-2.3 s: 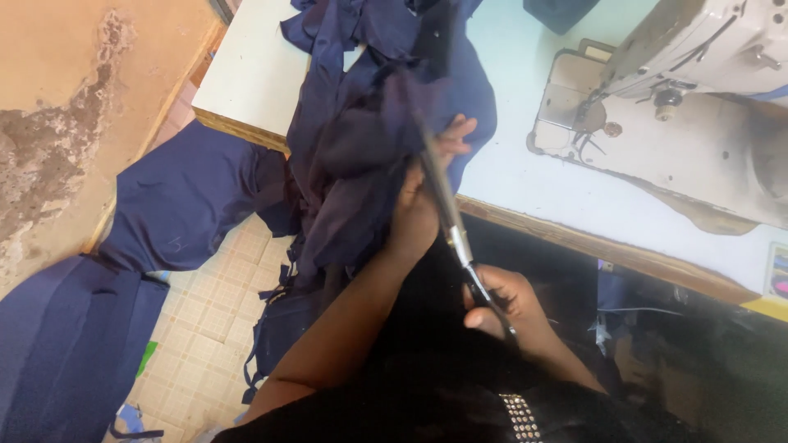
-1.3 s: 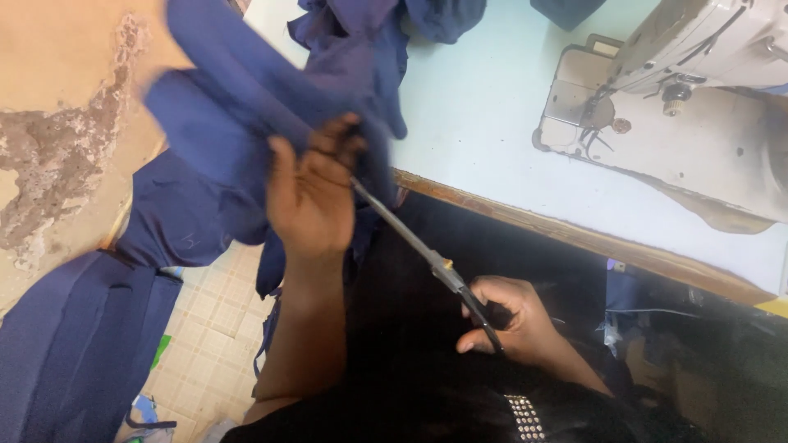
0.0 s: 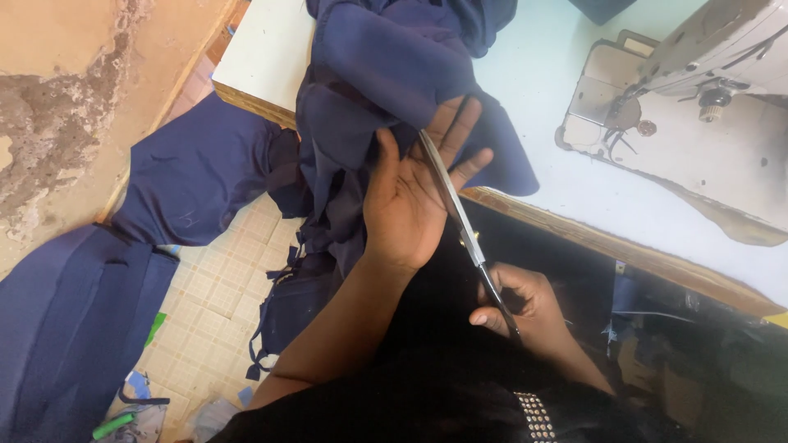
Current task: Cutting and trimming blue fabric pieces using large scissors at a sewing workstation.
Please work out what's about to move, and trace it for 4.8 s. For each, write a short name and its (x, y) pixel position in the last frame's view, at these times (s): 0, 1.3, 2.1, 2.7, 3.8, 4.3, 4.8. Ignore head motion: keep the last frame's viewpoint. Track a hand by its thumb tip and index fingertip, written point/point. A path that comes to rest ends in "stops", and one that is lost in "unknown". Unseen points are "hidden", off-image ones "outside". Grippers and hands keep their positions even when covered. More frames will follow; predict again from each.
large black-handled tailor's scissors: (470, 241) (457, 238) (479, 230) (408, 259) (437, 246) (506, 236) (483, 233)
bunch of navy blue fabric pieces: (388, 98) (251, 95) (390, 104) (340, 140) (224, 67) (327, 31) (242, 90)
left hand: (380, 133)/(450, 102) (199, 154)/(247, 91) (388, 151)/(457, 114) (382, 200)/(377, 179) (177, 95)/(223, 61) (230, 73)/(266, 76) (159, 141)/(186, 110)
right hand: (469, 316)/(490, 312) (469, 319)/(486, 316) (470, 296)/(492, 306) (430, 321)/(452, 312) (451, 321)/(482, 311) (498, 320)/(503, 308) (487, 313)/(493, 309)

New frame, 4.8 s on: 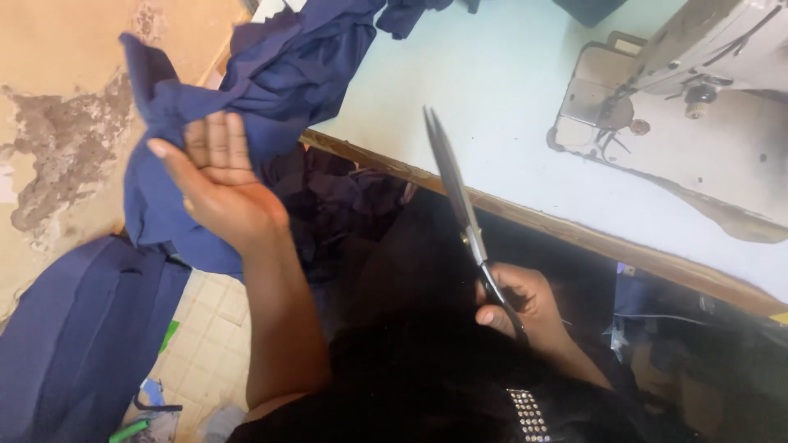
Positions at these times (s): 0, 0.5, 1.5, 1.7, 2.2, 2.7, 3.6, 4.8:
large black-handled tailor's scissors: (473, 235) (458, 250) (465, 245) (467, 243) (430, 246) (370, 279) (450, 250) (451, 246)
bunch of navy blue fabric pieces: (240, 105) (381, 112) (383, 119) (384, 119) (376, 117) (332, 148) (251, 110) (350, 125)
left hand: (162, 154)/(189, 124) (365, 150)/(430, 136) (399, 147)/(432, 146) (398, 147)/(435, 139) (359, 188)/(388, 168) (337, 200)/(350, 184) (246, 163)/(316, 126) (355, 169)/(412, 124)
right hand: (477, 313)/(485, 309) (471, 328)/(483, 321) (466, 327)/(477, 315) (463, 310)/(484, 312) (444, 320)/(457, 314) (401, 340)/(432, 316) (464, 334)/(474, 313) (463, 326)/(474, 318)

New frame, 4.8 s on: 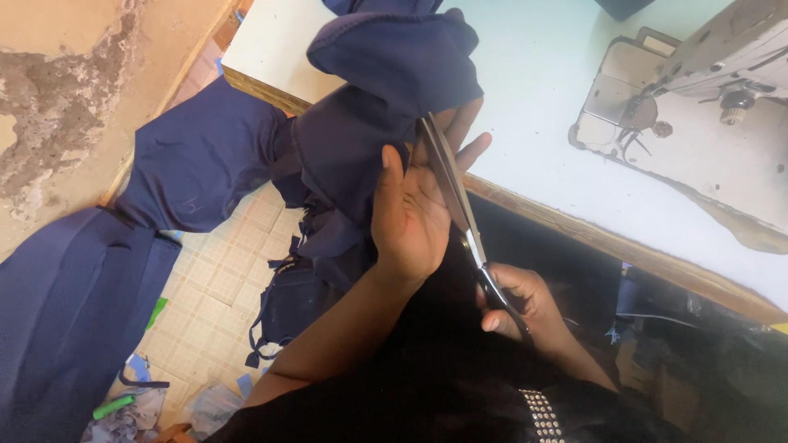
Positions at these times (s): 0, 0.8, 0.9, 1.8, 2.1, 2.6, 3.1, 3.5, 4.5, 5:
large black-handled tailor's scissors: (472, 239) (451, 235) (421, 249) (422, 248) (439, 244) (453, 238) (446, 239) (459, 237) (414, 249) (397, 258)
bunch of navy blue fabric pieces: (382, 105) (374, 117) (351, 134) (214, 69) (217, 54) (359, 87) (357, 100) (357, 95) (346, 98) (337, 90)
left hand: (384, 152)/(447, 107) (409, 184)/(406, 165) (395, 180)/(374, 153) (188, 126)/(215, 87) (140, 159)/(173, 94) (333, 138)/(393, 96) (349, 143)/(421, 104) (351, 145)/(411, 105) (395, 171)/(389, 143) (293, 151)/(337, 116)
right hand: (483, 321)/(490, 314) (457, 314)/(469, 305) (442, 321)/(464, 307) (440, 322)/(474, 303) (453, 321)/(485, 304) (471, 320)/(481, 311) (448, 309)/(481, 305) (468, 312)/(481, 307) (434, 313)/(458, 303) (424, 320)/(453, 303)

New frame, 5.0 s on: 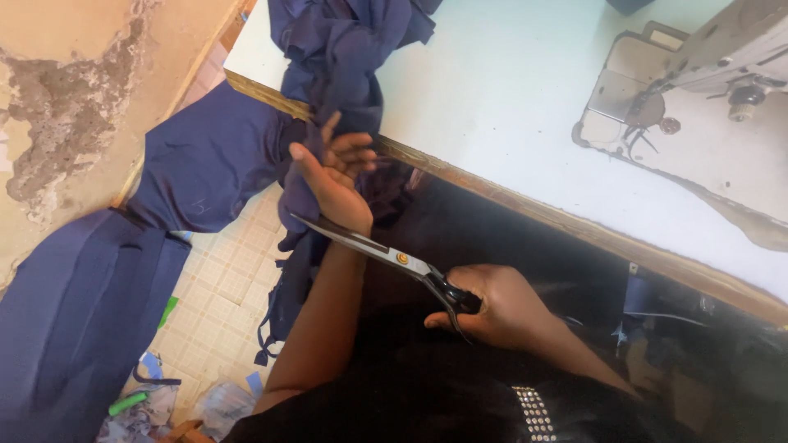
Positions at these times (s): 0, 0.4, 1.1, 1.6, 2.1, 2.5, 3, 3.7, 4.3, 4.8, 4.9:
large black-handled tailor's scissors: (400, 260) (426, 249) (454, 243) (453, 243) (464, 234) (461, 235) (403, 265) (421, 255) (442, 247) (450, 238) (450, 238)
bunch of navy blue fabric pieces: (339, 92) (182, 71) (356, 90) (355, 90) (365, 95) (364, 100) (354, 113) (205, 111) (362, 112) stops
left hand: (296, 154)/(339, 118) (168, 150)/(189, 91) (350, 148)/(424, 110) (344, 151)/(420, 102) (363, 160)/(431, 111) (376, 181)/(420, 141) (345, 148)/(385, 160) (208, 156)/(231, 108) (332, 150)/(394, 115) (347, 164)/(379, 121) (349, 166)/(380, 123)
right hand: (427, 321)/(456, 305) (445, 321)/(484, 304) (466, 322)/(485, 313) (462, 319)/(486, 311) (459, 302)/(490, 307) (473, 319)/(475, 310) (430, 330)/(460, 308) (440, 327)/(466, 307) (449, 313)/(472, 308) (458, 318)/(472, 309) (455, 318)/(472, 308)

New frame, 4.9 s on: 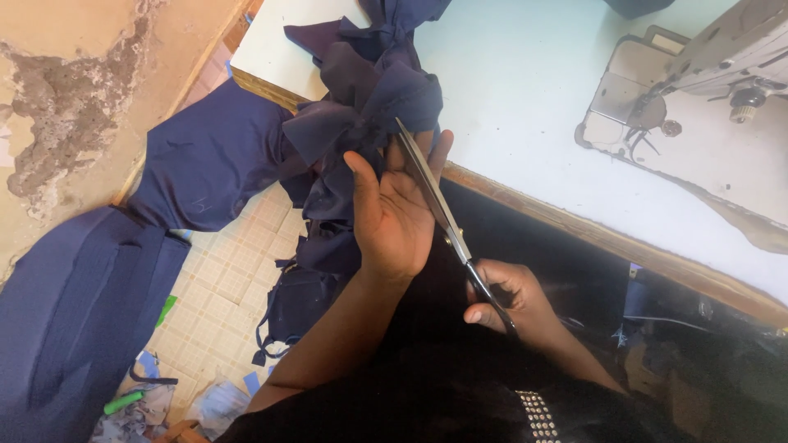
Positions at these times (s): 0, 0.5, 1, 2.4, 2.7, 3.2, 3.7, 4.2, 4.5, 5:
large black-handled tailor's scissors: (454, 236) (455, 241) (402, 262) (446, 247) (450, 247) (457, 244) (453, 247) (410, 258) (404, 264) (434, 254)
bunch of navy blue fabric pieces: (366, 111) (362, 112) (353, 119) (401, 105) (414, 105) (402, 98) (399, 100) (416, 106) (404, 109) (333, 92)
left hand: (357, 163)/(388, 120) (351, 166)/(382, 116) (381, 185)/(387, 169) (341, 148)/(413, 147) (353, 157)/(410, 126) (368, 177)/(434, 112) (369, 185)/(429, 118) (412, 185)/(416, 168) (344, 155)/(390, 146) (261, 143)/(305, 117)
right hand: (460, 315)/(476, 306) (474, 318)/(473, 307) (430, 322)/(461, 305) (464, 327)/(479, 316) (458, 318)/(486, 315) (475, 324)/(479, 313) (478, 319)/(480, 317) (436, 327)/(464, 307) (430, 335)/(460, 309) (457, 333)/(475, 316)

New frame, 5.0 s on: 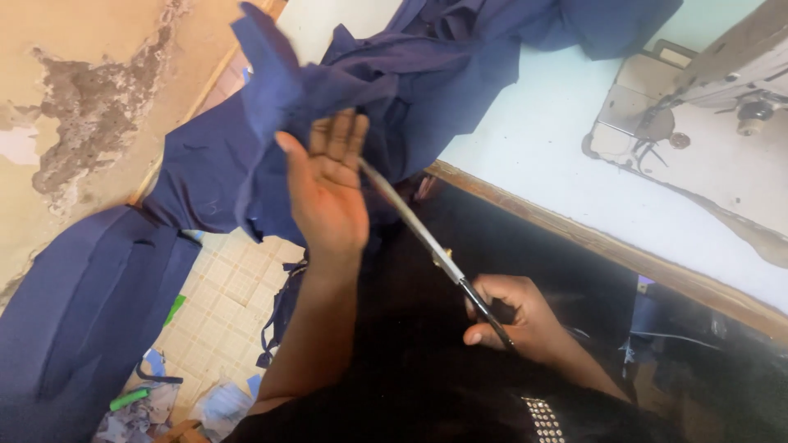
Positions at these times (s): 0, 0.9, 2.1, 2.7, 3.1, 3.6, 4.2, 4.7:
large black-handled tailor's scissors: (443, 258) (433, 261) (425, 254) (439, 265) (468, 253) (479, 252) (488, 250) (487, 250)
bunch of navy blue fabric pieces: (351, 98) (339, 115) (421, 118) (393, 56) (418, 107) (432, 105) (420, 112) (417, 112)
left hand: (281, 145)/(324, 122) (290, 175)/(325, 112) (426, 184)/(435, 166) (307, 45)/(335, 21) (367, 145)/(422, 136) (398, 145)/(467, 122) (404, 162)/(464, 117) (394, 169)/(451, 120)
right hand: (464, 338)/(482, 322) (458, 341)/(474, 325) (439, 330)/(485, 310) (460, 344)/(483, 315) (484, 333)/(494, 317) (480, 330)/(497, 317) (496, 328)/(499, 320) (509, 330)/(494, 317)

